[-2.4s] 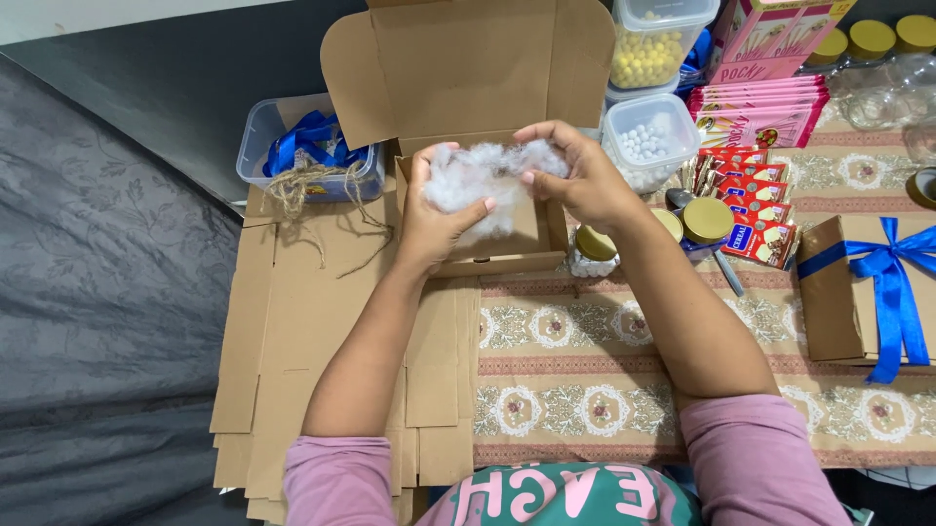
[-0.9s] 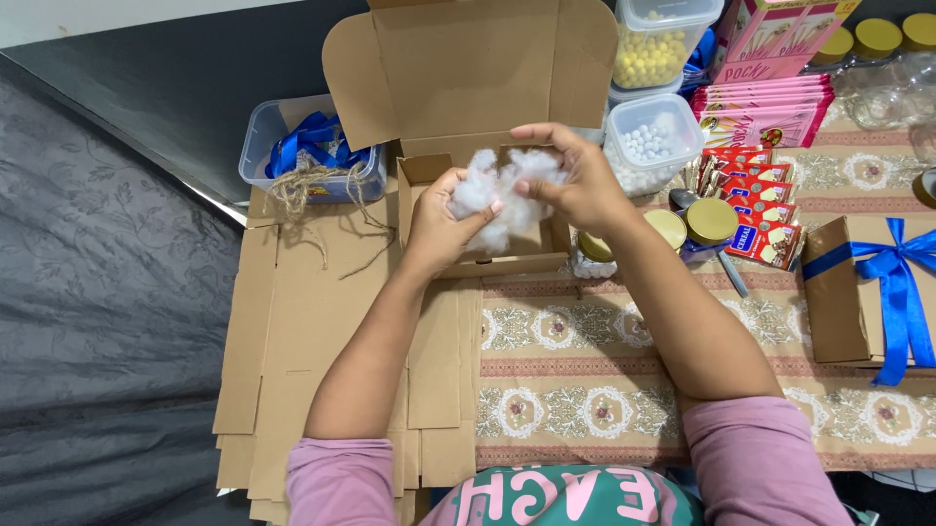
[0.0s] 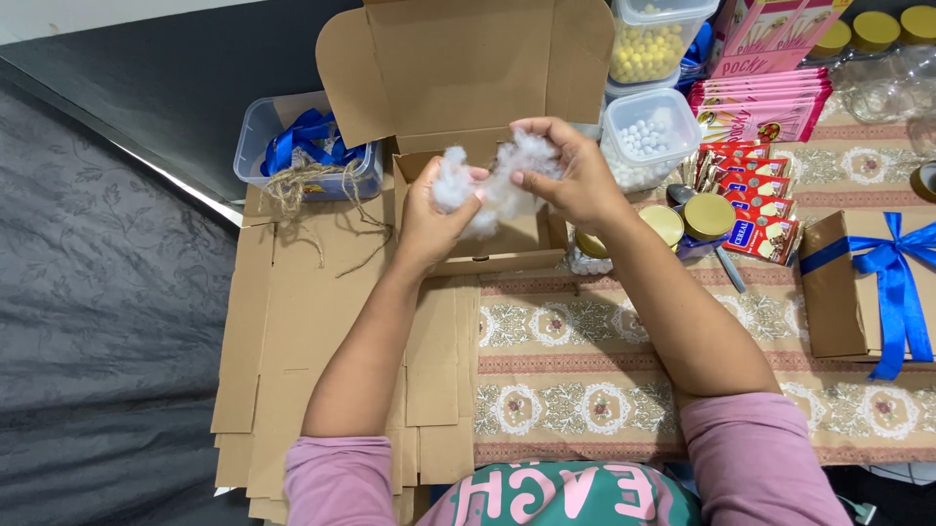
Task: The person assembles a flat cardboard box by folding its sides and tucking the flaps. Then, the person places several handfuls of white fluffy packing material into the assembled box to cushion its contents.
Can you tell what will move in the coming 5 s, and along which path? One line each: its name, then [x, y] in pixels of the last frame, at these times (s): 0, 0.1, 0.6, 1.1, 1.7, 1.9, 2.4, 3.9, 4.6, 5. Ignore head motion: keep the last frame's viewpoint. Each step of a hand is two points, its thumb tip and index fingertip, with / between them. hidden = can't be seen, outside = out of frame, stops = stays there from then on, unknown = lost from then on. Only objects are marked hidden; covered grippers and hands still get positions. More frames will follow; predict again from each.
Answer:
white fluffy stuffing wad: [490, 178] [486, 184] [480, 180] [484, 197] [486, 197] [482, 195] [489, 176] [487, 195] [478, 174] [474, 169]
left hand: [496, 199]/[478, 178] [504, 203]/[480, 177] [487, 187]/[469, 167] [512, 203]/[493, 175] [499, 191]/[490, 180] [498, 193]/[489, 177] [503, 202]/[474, 156] [499, 195]/[481, 192] [515, 210]/[474, 166] [501, 198]/[461, 161]
right hand: [507, 184]/[514, 124] [499, 191]/[504, 129] [512, 185]/[511, 127] [500, 182]/[500, 162] [511, 174]/[510, 136] [491, 218]/[485, 144] [488, 204]/[494, 132] [498, 170]/[501, 158] [501, 180]/[505, 134] [500, 199]/[503, 131]

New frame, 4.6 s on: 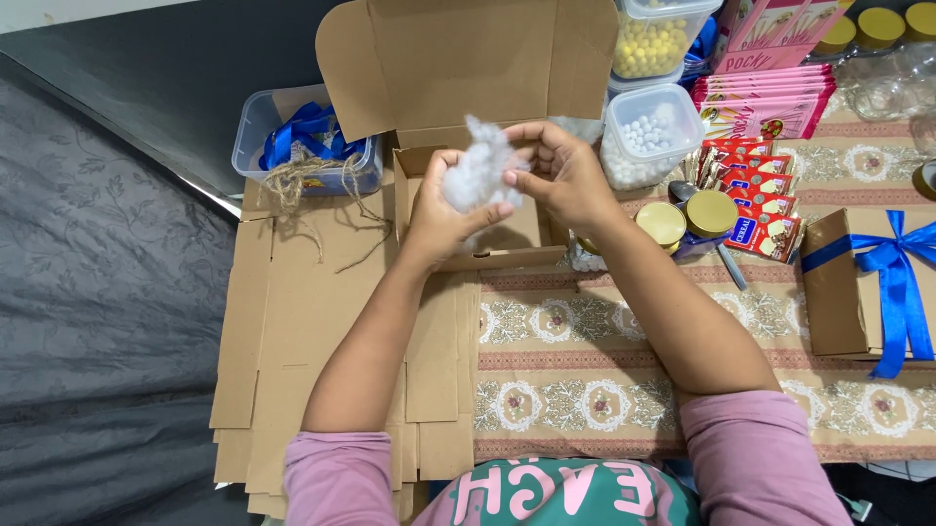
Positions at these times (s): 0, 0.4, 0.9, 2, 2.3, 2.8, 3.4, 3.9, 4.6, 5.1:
white fluffy stuffing wad: [480, 169] [475, 165] [487, 166] [330, 144] [312, 142] [297, 142] [267, 153] [355, 152] [469, 159] [490, 173]
small white stuffing tuft: hidden hidden hidden [493, 200] [454, 222] [434, 223] [492, 221] [505, 225] [515, 227] [515, 227]
left hand: [516, 207]/[475, 162] [502, 194]/[462, 156] [508, 199]/[466, 157] [375, 133]/[327, 113] [356, 127]/[307, 109] [340, 128]/[295, 107] [313, 134]/[263, 119] [399, 140]/[367, 116] [469, 174]/[471, 143] [489, 181]/[479, 149]
right hand: [503, 176]/[507, 130] [501, 196]/[505, 127] [507, 190]/[511, 121] [517, 209]/[500, 144] [506, 206]/[480, 169] [429, 244]/[436, 238] [519, 224]/[491, 205] [515, 212]/[495, 209] [503, 170]/[489, 146] [490, 191]/[493, 151]

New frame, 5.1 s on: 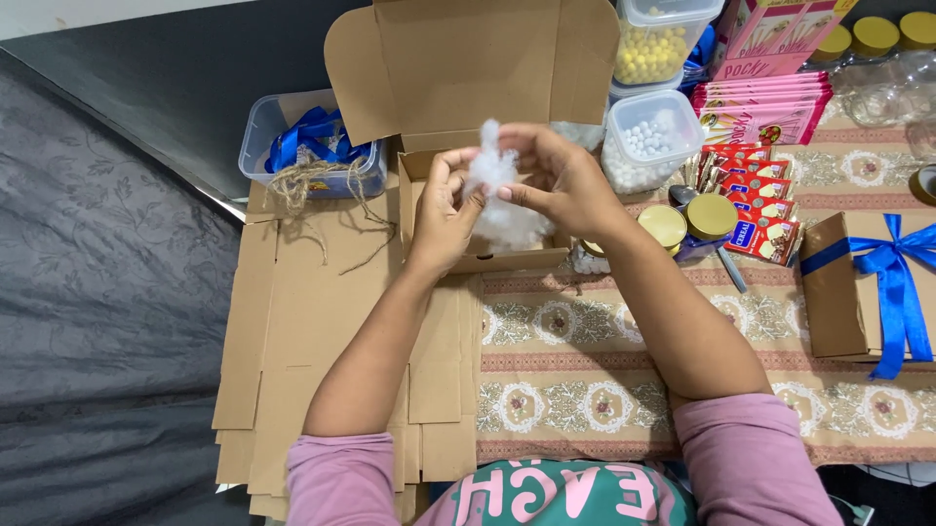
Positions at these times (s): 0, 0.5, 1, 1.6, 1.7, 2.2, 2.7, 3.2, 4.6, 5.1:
white fluffy stuffing wad: [493, 175] [487, 173] [469, 170] [472, 165] [479, 168] [490, 173] [498, 176] [504, 170] [495, 190] [484, 185]
left hand: [492, 183]/[482, 152] [504, 186]/[480, 148] [480, 171]/[461, 153] [470, 169]/[452, 154] [475, 171]/[458, 153] [498, 193]/[466, 160] [523, 209]/[486, 164] [499, 192]/[469, 153] [513, 207]/[499, 187] [499, 181]/[487, 174]
right hand: [493, 193]/[496, 153] [512, 172]/[512, 146] [519, 167]/[521, 121] [510, 184]/[508, 126] [496, 198]/[494, 133] [506, 189]/[502, 128] [504, 192]/[507, 117] [523, 182]/[525, 108] [503, 188]/[503, 131] [500, 187]/[495, 172]

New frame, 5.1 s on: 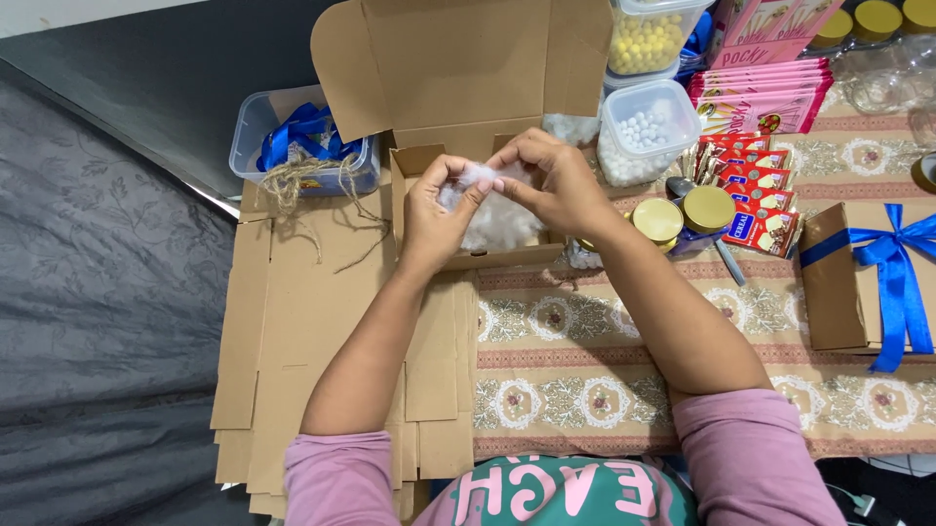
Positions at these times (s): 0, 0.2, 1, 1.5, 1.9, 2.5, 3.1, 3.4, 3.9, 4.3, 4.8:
white fluffy stuffing wad: [477, 181] [473, 184] [474, 172] [465, 176] [474, 174] [473, 188] [463, 166] [467, 148] [469, 146] [471, 150] [449, 181]
left hand: [491, 177]/[480, 170] [487, 176]/[474, 167] [487, 176]/[473, 157] [491, 180]/[472, 155] [470, 178]/[439, 130] [494, 182]/[483, 167] [428, 147]/[428, 144] [474, 172]/[429, 137] [469, 172]/[416, 133] [473, 187]/[431, 134] [444, 177]/[413, 143]
right hand: [492, 183]/[487, 168] [487, 193]/[484, 168] [494, 169]/[492, 136] [511, 140]/[511, 119] [498, 183]/[493, 145] [498, 179]/[497, 166] [501, 206]/[496, 127] [488, 191]/[497, 120] [503, 187]/[510, 117] [509, 176]/[510, 120] [473, 202]/[466, 153]

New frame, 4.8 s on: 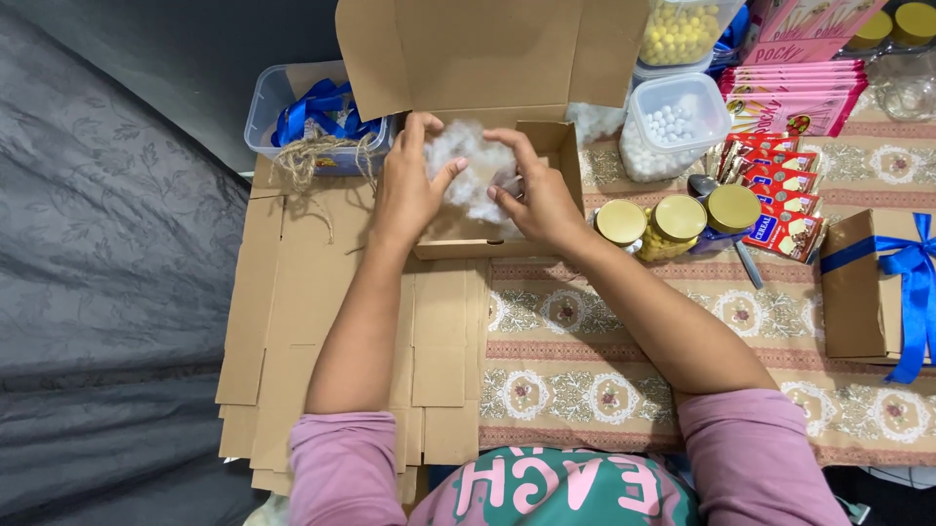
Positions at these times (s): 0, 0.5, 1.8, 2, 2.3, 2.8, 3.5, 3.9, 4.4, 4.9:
white fluffy stuffing wad: [469, 165] [456, 196] [434, 205] [457, 206] stops
white fluffy stuffing clump: hidden hidden hidden hidden hidden hidden hidden [600, 129] [592, 77] [488, 146]
left hand: [465, 161]/[436, 124] [446, 163]/[441, 130] [419, 164]/[420, 138] [416, 164]/[422, 139] [414, 164]/[423, 140] [416, 166]/[416, 137] [419, 167]/[417, 138] [419, 167]/[416, 138] [426, 152]/[430, 125] [506, 163]/[490, 116]
right hand: [492, 189]/[489, 137] [472, 198]/[470, 184] [444, 213]/[437, 198] [515, 164]/[507, 151] [613, 137]/[601, 135] [604, 155]/[603, 158] [604, 143]/[590, 120] [599, 177]/[598, 179] [597, 118]/[586, 103] [527, 182]/[514, 126]

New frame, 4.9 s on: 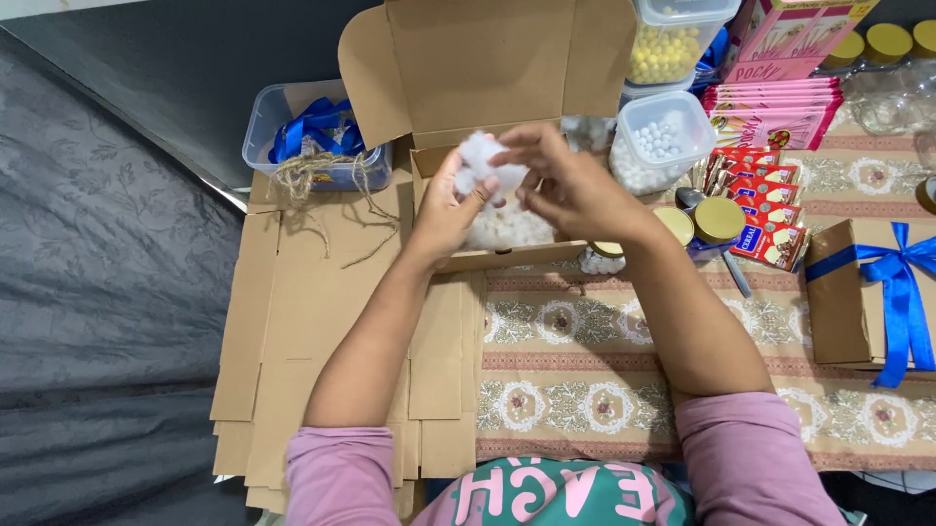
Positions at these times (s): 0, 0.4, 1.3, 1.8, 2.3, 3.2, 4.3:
white fluffy stuffing clump: [483, 164] [486, 178] [493, 176] [499, 178] [502, 167] [506, 173] [515, 180]
left hand: [501, 179]/[484, 134] [513, 186]/[498, 150] [508, 181]/[501, 175] [507, 178]/[493, 163] [504, 178]/[484, 153] [505, 178]/[490, 162] [516, 186]/[508, 172]
right hand: [521, 197]/[507, 144] [509, 191]/[510, 163] [517, 175]/[520, 170] [510, 196]/[513, 179] [525, 194]/[523, 167] [522, 197]/[518, 154] [522, 204]/[517, 148]

